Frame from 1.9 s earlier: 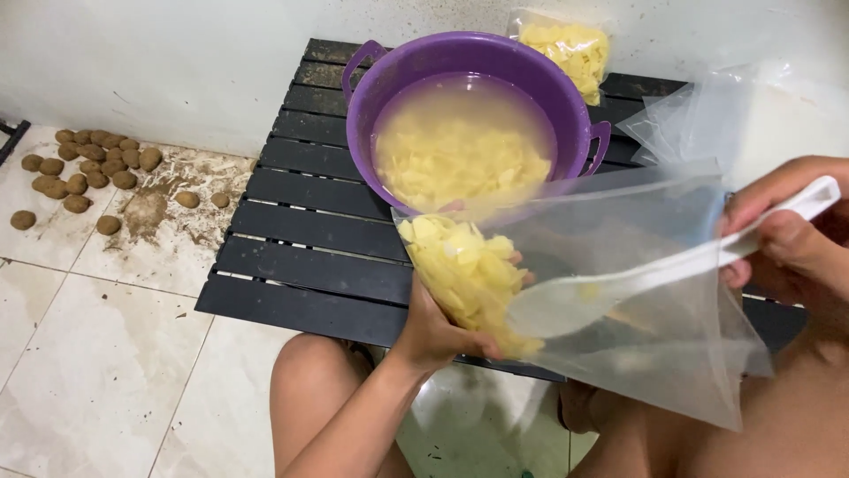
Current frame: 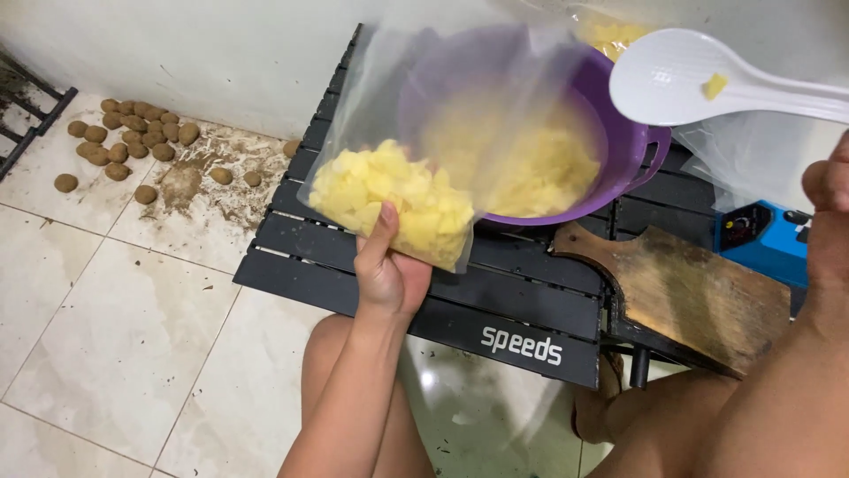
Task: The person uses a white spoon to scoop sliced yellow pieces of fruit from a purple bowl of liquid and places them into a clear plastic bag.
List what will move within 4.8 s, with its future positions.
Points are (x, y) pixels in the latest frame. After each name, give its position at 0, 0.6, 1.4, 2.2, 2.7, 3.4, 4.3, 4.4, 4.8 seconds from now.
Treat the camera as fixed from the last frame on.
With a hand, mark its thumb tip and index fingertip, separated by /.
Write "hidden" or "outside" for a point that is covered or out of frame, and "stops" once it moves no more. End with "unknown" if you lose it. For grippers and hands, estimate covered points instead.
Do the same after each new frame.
white plastic spoon: (749, 89) (687, 121) (670, 135) (636, 147) (580, 121) (518, 124) (545, 171) (556, 174) (603, 179)
open clear plastic bag of yellow slices: (422, 146) (385, 139) (394, 129) (404, 149) (394, 168) (344, 163) (365, 171) (393, 169) (416, 180)
left hand: (390, 212)/(393, 171) (383, 201)/(379, 151) (404, 188)/(360, 134) (314, 200)/(373, 156) (286, 206)/(345, 152) (308, 202)/(357, 169) (313, 214)/(385, 180) stops
right hand: outside/(846, 126) (792, 107)/(757, 100) (742, 120)/(724, 114) (662, 144)/(669, 137) (602, 132)/(613, 126) (546, 128)/(541, 125) (595, 165)/(574, 164) (614, 175)/(601, 161) (641, 176)/(629, 166)

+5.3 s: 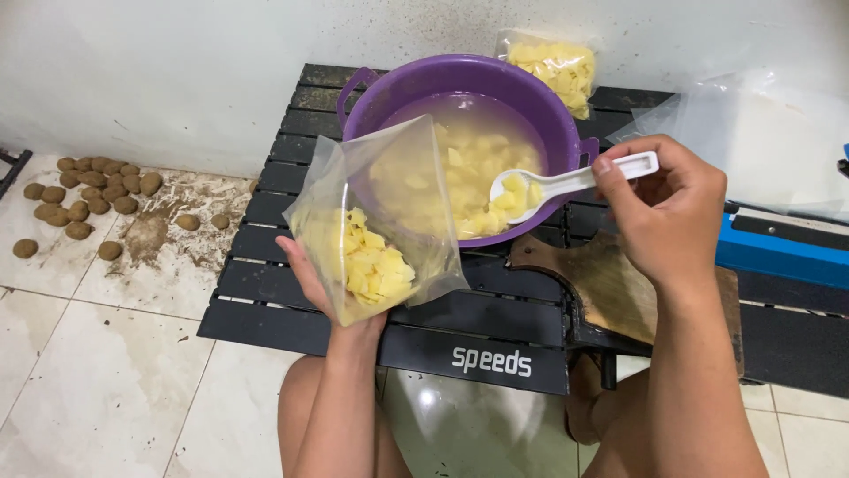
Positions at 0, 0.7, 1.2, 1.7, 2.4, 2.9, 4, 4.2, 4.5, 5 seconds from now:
white plastic spoon: (564, 183) (595, 164) (596, 166) (595, 167) (588, 169) (578, 173) (627, 145) (662, 143) (600, 205) (576, 268)
open clear plastic bag of yellow slices: (375, 223) (373, 278) (372, 315) (368, 338) (401, 336) (389, 276) (393, 220) (416, 231) (461, 261) (526, 293)
left hand: (268, 271)/(335, 225) (274, 308)/(338, 256) (277, 270)/(336, 221) (280, 280)/(335, 230) (282, 256)/(332, 207) (291, 268)/(334, 217) (307, 272)/(344, 229) (319, 276)/(357, 232) (351, 284)/(395, 249) (432, 305)/(467, 267)
right hand: (600, 163)/(605, 159) (639, 144)/(642, 145) (649, 137)/(649, 148) (652, 139)/(650, 147) (645, 139)/(641, 147) (641, 143)/(632, 149) (728, 130)/(705, 122) (786, 131)/(762, 119) (714, 175)/(687, 166) (635, 259)/(620, 251)

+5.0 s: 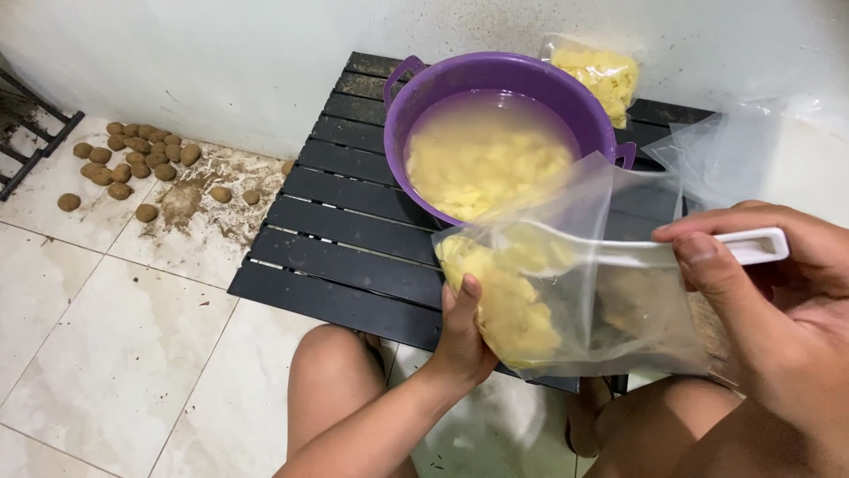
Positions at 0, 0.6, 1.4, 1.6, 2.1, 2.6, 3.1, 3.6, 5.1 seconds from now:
white plastic spoon: (624, 252) (659, 240) (637, 228) (622, 233) (646, 245) (620, 259) (629, 247) (640, 245) (611, 262)
open clear plastic bag of yellow slices: (564, 279) (559, 259) (557, 242) (558, 240) (559, 239) (531, 220) (524, 209) (529, 211) (538, 227)
left hand: (472, 280)/(504, 250) (469, 266)/(498, 238) (478, 268)/(491, 240) (481, 273)/(485, 233) (471, 263)/(480, 227) (422, 244)/(461, 227) (413, 238)/(437, 212) (420, 235)/(459, 220) (431, 239)/(469, 226)
right hand: (687, 247)/(671, 238) (747, 226)/(723, 218) (706, 217)/(698, 211) (678, 227)/(665, 220) (752, 207)/(729, 205) (717, 216)/(684, 214) (730, 214)/(700, 218) (748, 212)/(714, 213) (696, 232)/(675, 230)

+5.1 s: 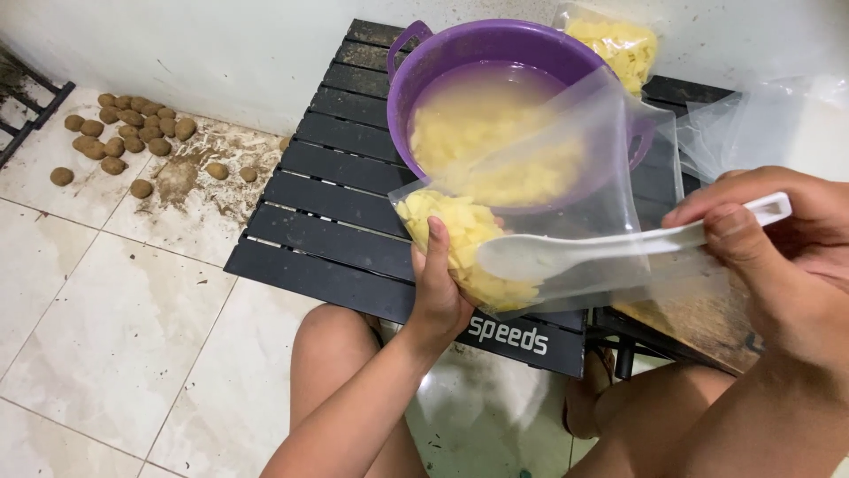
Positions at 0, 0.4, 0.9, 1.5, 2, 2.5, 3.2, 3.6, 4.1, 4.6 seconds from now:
white plastic spoon: (621, 246) (652, 206) (631, 218) (622, 210) (753, 100) (592, 130) (508, 86) (500, 132) (524, 180) (511, 171)
open clear plastic bag of yellow slices: (544, 210) (551, 210) (552, 215) (545, 209) (435, 153) (393, 138) (369, 135) (362, 136) stops
left hand: (432, 221)/(471, 209) (422, 218)/(476, 206) (428, 222)/(472, 199) (427, 221)/(475, 208) (346, 193)/(387, 171) (318, 176)/(375, 150) (297, 174)/(349, 150) (294, 179)/(345, 150) (301, 190)/(351, 149) (300, 189)/(353, 153)
right hand: (713, 214)/(690, 212) (767, 174)/(730, 184) (733, 194)/(712, 191) (720, 201)/(698, 186) outside/(834, 166) (628, 136)/(620, 125) (526, 107)/(526, 103) (515, 135)/(541, 136) (540, 164)/(563, 161) (530, 161)/(550, 158)

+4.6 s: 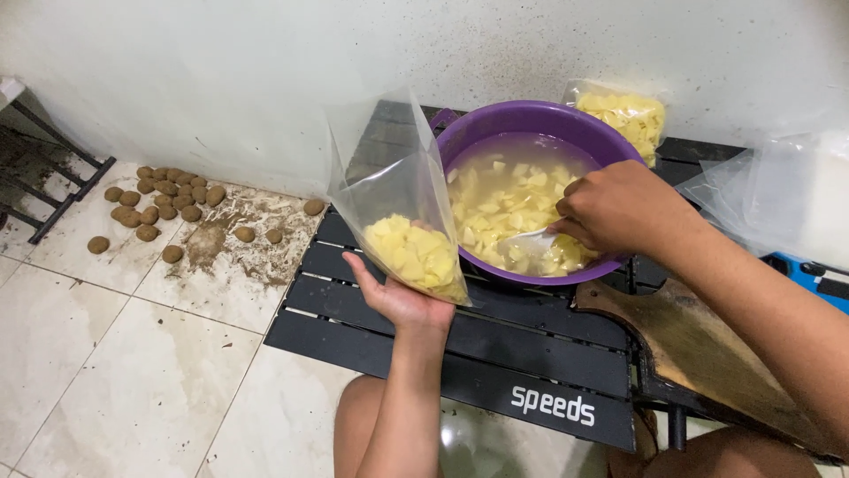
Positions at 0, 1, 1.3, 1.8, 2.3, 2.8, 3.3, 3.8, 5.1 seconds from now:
white plastic spoon: (541, 236) (544, 158) (547, 149) (550, 141) (549, 185) (547, 238) (585, 240) (605, 221) (549, 250)
open clear plastic bag of yellow slices: (398, 206) (397, 204) (397, 206) (395, 206) (396, 205) (409, 206) (409, 219) (421, 210) (424, 219)
left hand: (341, 259)/(387, 221) (342, 256)/(388, 220) (350, 256)/(386, 213) (352, 255)/(391, 216) (340, 252)/(381, 217) (360, 248)/(387, 215) (367, 260)/(391, 227) (369, 255)/(399, 223) (354, 272)/(387, 226)
right hand: (561, 228)/(579, 224) (582, 154)/(587, 156) (564, 140)/(595, 146) (581, 140)/(589, 143) (589, 199)/(598, 198) (599, 236)/(591, 229) (627, 243)/(623, 237) (634, 214)/(635, 211) (585, 246)/(571, 246)

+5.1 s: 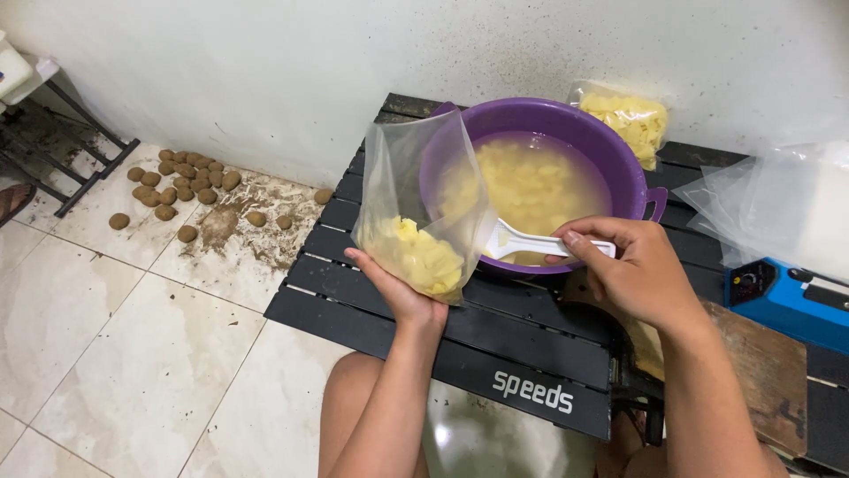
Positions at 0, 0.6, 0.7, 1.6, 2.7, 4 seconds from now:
white plastic spoon: (537, 244) (544, 236) (543, 236) (554, 239) (582, 215) (542, 233)
left hand: (347, 258)/(385, 216) (349, 254)/(383, 218) (350, 254)/(384, 217) (353, 253)/(387, 218) (354, 251)/(386, 216) (349, 239)/(377, 217)
right hand: (573, 242)/(560, 241) (591, 229)/(571, 234) (595, 229)/(575, 232) (597, 230)/(583, 239) (640, 210)/(624, 212) (582, 227)/(563, 230)

